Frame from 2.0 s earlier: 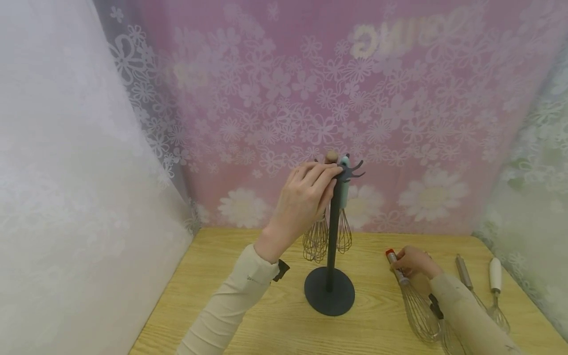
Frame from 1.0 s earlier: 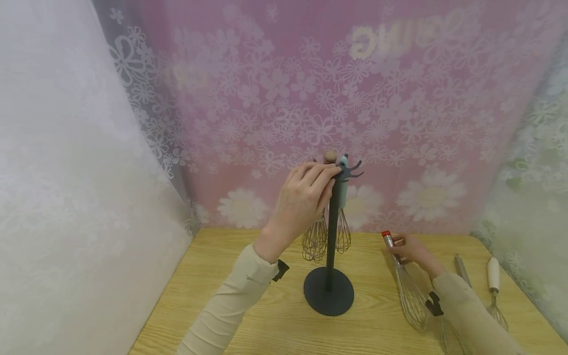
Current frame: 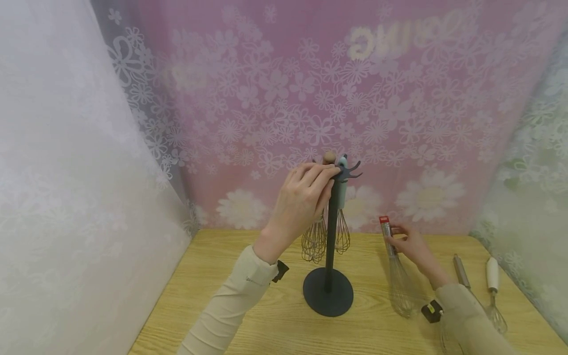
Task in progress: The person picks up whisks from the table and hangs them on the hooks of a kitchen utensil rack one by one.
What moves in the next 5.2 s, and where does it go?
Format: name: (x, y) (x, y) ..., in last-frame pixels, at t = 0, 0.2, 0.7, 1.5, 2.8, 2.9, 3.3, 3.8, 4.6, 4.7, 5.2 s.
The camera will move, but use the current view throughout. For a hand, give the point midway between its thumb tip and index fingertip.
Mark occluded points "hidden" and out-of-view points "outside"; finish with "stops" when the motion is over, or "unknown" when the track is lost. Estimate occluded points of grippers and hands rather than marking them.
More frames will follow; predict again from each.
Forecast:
steel whisk with red cap: (394, 264) (392, 262) (388, 256) (384, 242) (378, 225) (377, 224) (377, 217) (375, 211) (377, 199) (377, 198) (380, 193)
right hand: (391, 231) (391, 228) (389, 223) (388, 214) (384, 198) (383, 196) (381, 190) (377, 184) (373, 175) stops

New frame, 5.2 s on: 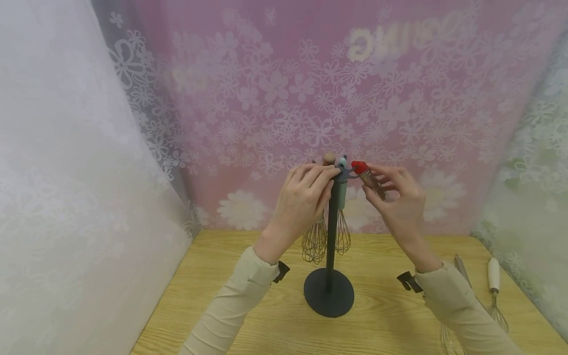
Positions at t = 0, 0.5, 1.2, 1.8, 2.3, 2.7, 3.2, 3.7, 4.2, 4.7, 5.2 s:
steel whisk with red cap: (379, 193) (369, 207) (357, 216) (351, 216) stops
right hand: (372, 177) (365, 183) (358, 186) (355, 189) (355, 188) (357, 188) (368, 184) (381, 183) (397, 182) (415, 183) (429, 184)

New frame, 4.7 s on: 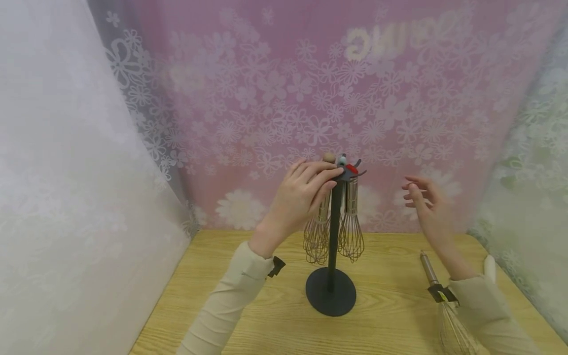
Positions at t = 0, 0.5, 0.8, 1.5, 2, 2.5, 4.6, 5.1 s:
right hand: (412, 181) (426, 182) (434, 184) (444, 197) (442, 203) (439, 212) unknown

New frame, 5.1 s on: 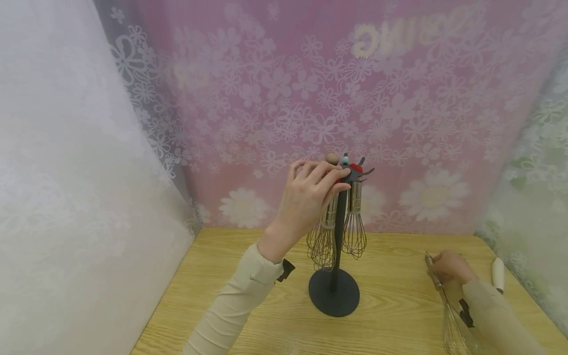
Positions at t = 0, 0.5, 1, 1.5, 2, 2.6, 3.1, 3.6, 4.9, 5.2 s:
long all-steel whisk: (446, 300) (443, 297) (439, 293) (437, 286) (434, 281) (428, 274) (424, 266) (420, 259) (410, 241) (406, 238)
right hand: (433, 269) (432, 257) (430, 249) (429, 242) (427, 237) (424, 230) (422, 224) (421, 219) (413, 205) (409, 202)

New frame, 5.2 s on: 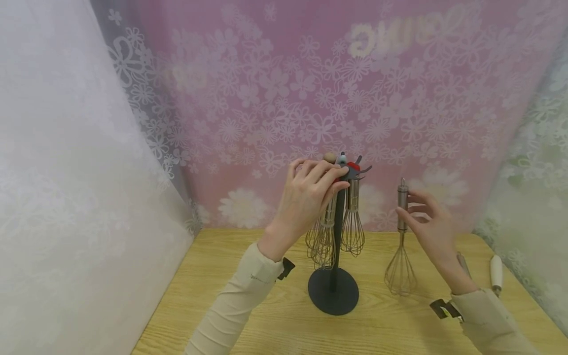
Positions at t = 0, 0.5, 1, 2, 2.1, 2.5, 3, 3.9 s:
long all-steel whisk: (401, 237) (396, 234) (393, 232) (383, 225) (382, 224) (378, 224) (372, 227) (366, 227)
right hand: (407, 201) (402, 198) (397, 196) (383, 188) (381, 188) (377, 189) (371, 192) (367, 193)

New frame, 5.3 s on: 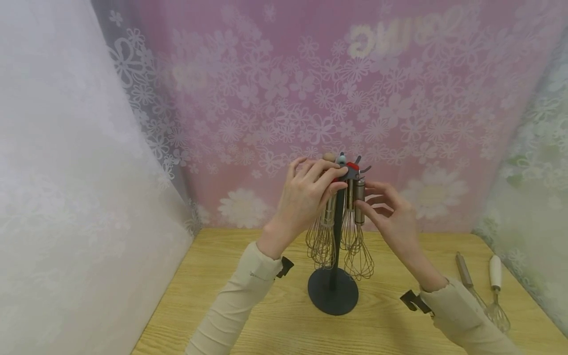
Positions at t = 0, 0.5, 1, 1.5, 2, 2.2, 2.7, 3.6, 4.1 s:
right hand: (366, 193) (381, 189) (395, 188) (407, 188) (419, 188) (423, 188) (434, 190) (458, 200) (464, 214)

